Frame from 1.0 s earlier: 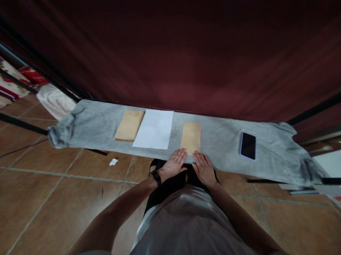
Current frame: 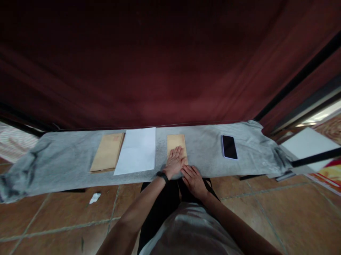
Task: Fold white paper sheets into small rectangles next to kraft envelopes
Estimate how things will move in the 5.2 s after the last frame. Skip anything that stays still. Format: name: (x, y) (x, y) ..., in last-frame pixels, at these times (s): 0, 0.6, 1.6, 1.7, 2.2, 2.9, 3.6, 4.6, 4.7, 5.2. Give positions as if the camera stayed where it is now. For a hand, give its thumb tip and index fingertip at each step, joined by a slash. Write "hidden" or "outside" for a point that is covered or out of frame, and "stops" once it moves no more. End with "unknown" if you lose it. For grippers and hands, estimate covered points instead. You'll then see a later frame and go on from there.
single kraft envelope: (177, 148) (177, 148) (177, 148) (177, 148) (177, 148) (177, 148) (176, 149) (198, 141) (202, 142) (205, 143)
left hand: (184, 159)/(183, 149) (186, 145)/(184, 138) (180, 183)/(182, 167) (180, 184)/(181, 167) (179, 184)/(181, 168) (178, 183)/(180, 168) (176, 182)/(178, 168) (173, 171)/(173, 160) stops
right hand: (184, 178)/(180, 171) (184, 178)/(179, 170) (186, 179)/(180, 170) (185, 179)/(180, 170) (186, 179)/(181, 170) (187, 177)/(184, 168) (186, 166)/(185, 162) (207, 154)/(208, 149) (211, 153)/(210, 149) (217, 155)/(217, 153)

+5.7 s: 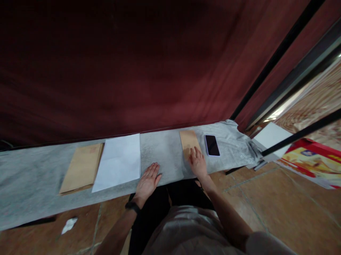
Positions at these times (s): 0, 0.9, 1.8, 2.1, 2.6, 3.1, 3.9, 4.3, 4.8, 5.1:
white paper sheet: (119, 161) (119, 161) (159, 157) (160, 157) (161, 157) (161, 157) (161, 157) (161, 157) (161, 155) (160, 141)
left hand: (161, 177)/(160, 166) (141, 183)/(132, 175) (170, 178)/(175, 171) (173, 178)/(177, 171) (174, 180)/(177, 173) (171, 160)/(168, 152) (162, 180)/(160, 169) (154, 184)/(158, 178) (145, 172)/(148, 168) (137, 161)/(129, 153)
right hand: (191, 158)/(191, 150) (186, 162)/(187, 154) (186, 162)/(187, 154) (187, 162)/(187, 154) (172, 166)/(168, 160) (171, 168)/(168, 161) (171, 168)/(168, 160) (171, 180)/(167, 170) (179, 164)/(172, 161) (182, 144)/(180, 144)

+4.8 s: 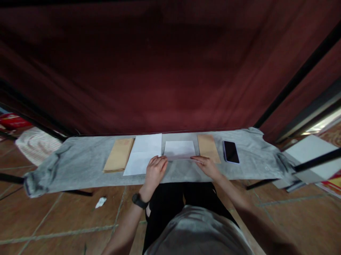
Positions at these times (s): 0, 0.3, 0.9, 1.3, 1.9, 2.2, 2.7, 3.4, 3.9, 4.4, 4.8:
white paper sheet: (180, 152) (180, 139) (183, 143) (180, 155) (181, 154) (181, 154) (181, 154) (180, 160) (180, 157) (179, 154) (179, 153)
left hand: (166, 162)/(168, 160) (161, 153)/(155, 146) (164, 158)/(163, 158) (172, 164)/(169, 166) (183, 162)/(182, 156) (187, 153)/(186, 147) (180, 175)/(179, 163) (171, 182)/(174, 180) (167, 163)/(166, 167) (167, 157)/(165, 158) (167, 151)/(164, 152)
right hand: (196, 161)/(190, 159) (200, 142)/(198, 142) (201, 126)/(199, 126) (186, 151)/(183, 143) (187, 168)/(184, 161) (187, 168)/(184, 161) (187, 168)/(184, 160) (197, 178)/(192, 177) (195, 158)/(194, 158) (193, 153)/(194, 148) (191, 148)/(193, 143)

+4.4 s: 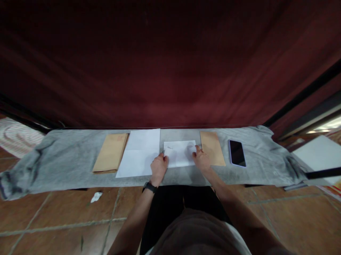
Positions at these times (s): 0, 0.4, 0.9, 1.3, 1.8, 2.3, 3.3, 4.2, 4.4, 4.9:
left hand: (165, 157)/(164, 158) (166, 151)/(163, 152) (166, 150)/(164, 150) (177, 151)/(175, 145) (177, 154)/(175, 145) (177, 154)/(175, 146) (188, 153)/(185, 146) (180, 150)/(177, 143) (176, 155)/(171, 148) (176, 165)/(173, 155)
right hand: (195, 154)/(196, 147) (193, 147)/(196, 142) (184, 151)/(185, 143) (183, 155)/(184, 146) (183, 152)/(183, 145) (184, 150)/(187, 143) (186, 160)/(185, 150) (184, 159)/(185, 150) (184, 158)/(186, 149) (183, 156)/(185, 148)

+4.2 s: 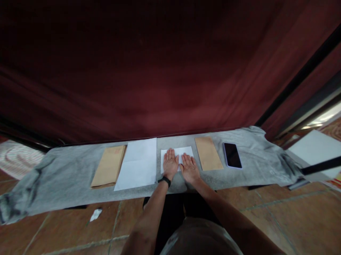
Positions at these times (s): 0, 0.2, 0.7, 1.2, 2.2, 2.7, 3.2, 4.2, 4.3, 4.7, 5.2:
left hand: (177, 157)/(173, 150) (173, 163)/(168, 156) (174, 172)/(170, 163) (174, 172)/(169, 163) (174, 172)/(171, 163) (174, 164)/(174, 160) (173, 165)/(176, 165) (182, 179)/(180, 169) (181, 179)/(180, 170) (179, 178)/(178, 167) (182, 163)/(179, 155)
right hand: (181, 165)/(182, 156) (181, 165)/(182, 156) (180, 162)/(181, 154) (185, 156)/(188, 148) (195, 154)/(193, 156) (177, 178)/(171, 172) (198, 170)/(193, 163) (180, 168)/(177, 161) (175, 166)/(173, 160) (182, 164)/(181, 156) (185, 165)/(184, 156)

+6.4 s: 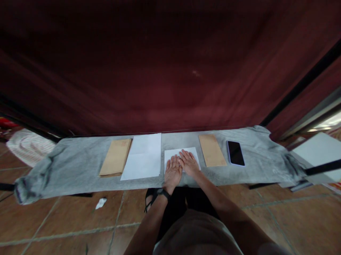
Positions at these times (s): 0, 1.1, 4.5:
left hand: (179, 168)/(179, 158) (185, 155)/(183, 148) (175, 155)/(173, 151)
right hand: (180, 161)/(179, 154) (191, 163)/(194, 154) (195, 182)/(188, 180)

